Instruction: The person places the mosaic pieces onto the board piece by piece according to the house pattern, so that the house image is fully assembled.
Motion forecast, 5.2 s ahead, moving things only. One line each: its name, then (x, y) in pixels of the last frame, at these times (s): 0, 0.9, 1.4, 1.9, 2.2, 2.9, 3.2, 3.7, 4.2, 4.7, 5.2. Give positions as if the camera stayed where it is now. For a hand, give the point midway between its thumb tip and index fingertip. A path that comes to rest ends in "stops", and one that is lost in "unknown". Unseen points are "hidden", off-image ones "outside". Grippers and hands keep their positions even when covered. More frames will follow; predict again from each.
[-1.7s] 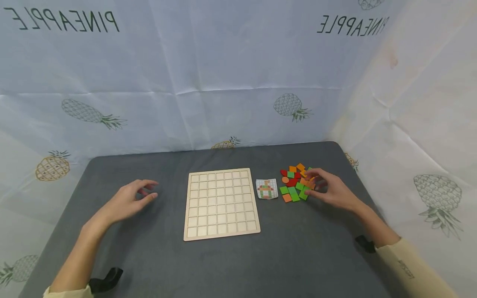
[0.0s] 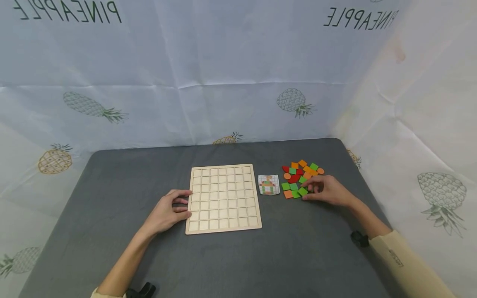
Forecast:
green square tile: (303, 191) (259, 189) (227, 200) (203, 211) (201, 212) (203, 204) stops
right hand: (304, 196) (259, 193) (226, 205) (201, 216) (200, 217) (201, 208) (202, 208) (217, 197) (248, 184) (275, 183) (287, 187)

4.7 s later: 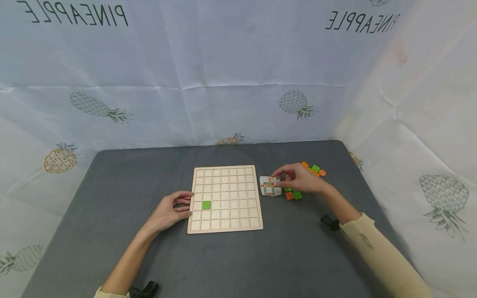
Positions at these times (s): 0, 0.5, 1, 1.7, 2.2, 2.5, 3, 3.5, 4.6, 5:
green square tile: (288, 189) (288, 189) (288, 187) (284, 183) (268, 184) (257, 184) (237, 191) (217, 200) (206, 213) (206, 215)
right hand: (276, 184) (288, 188) (289, 190) (285, 188) (267, 188) (256, 187) (235, 194) (215, 205) (202, 219) (204, 219)

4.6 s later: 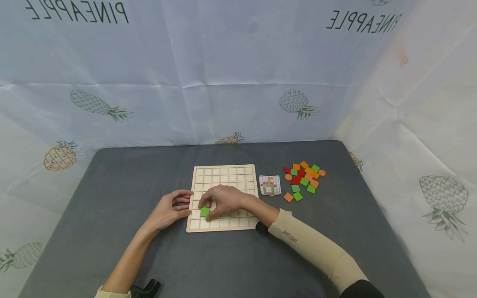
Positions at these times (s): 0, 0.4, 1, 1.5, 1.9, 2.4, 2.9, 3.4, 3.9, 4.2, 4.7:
mint green square tile: (294, 172) (294, 172) (294, 172) (294, 172) (294, 172) (294, 172) (294, 172) (295, 172) (294, 172) (293, 170) (278, 168)
right hand: (202, 218) (203, 218) (220, 199) (249, 181) (272, 172) (291, 171) (295, 173) (294, 174) (294, 173) (294, 171) (278, 171)

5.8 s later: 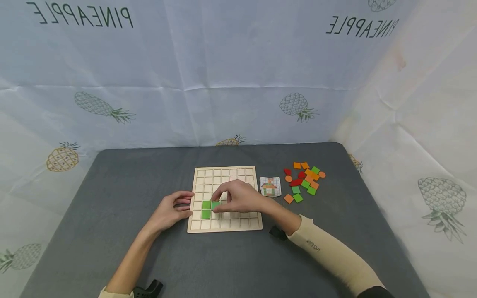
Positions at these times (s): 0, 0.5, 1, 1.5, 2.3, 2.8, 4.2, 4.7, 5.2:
mint green square tile: (215, 205) (204, 220) (205, 223) stops
right hand: (212, 210) (200, 225) (201, 227) (204, 225) (237, 196) (259, 186) (287, 201) (288, 201) (280, 199)

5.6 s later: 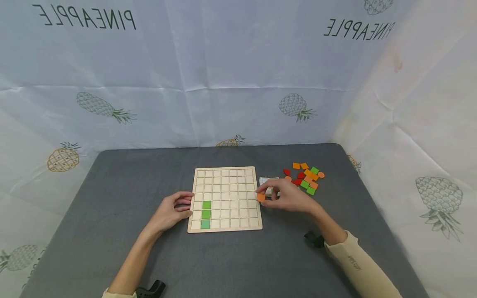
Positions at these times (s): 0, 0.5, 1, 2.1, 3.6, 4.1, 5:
orange square tile: (261, 197) (240, 202) (223, 209) (215, 222) stops
right hand: (259, 201) (238, 205) (221, 213) (213, 227) (248, 195) (280, 179) (314, 182)

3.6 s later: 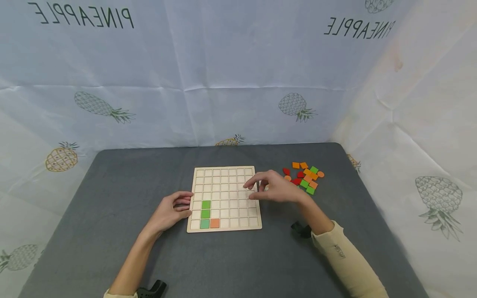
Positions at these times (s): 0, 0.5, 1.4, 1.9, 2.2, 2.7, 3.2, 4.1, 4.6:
orange square tile: (313, 185) (313, 185) (313, 185) (313, 185) (314, 185) (313, 182) (296, 177) (252, 189) (229, 208)
right hand: (247, 195) (280, 179) (313, 181) (315, 186) (316, 186) (315, 184) (297, 181) (251, 192) (228, 212)

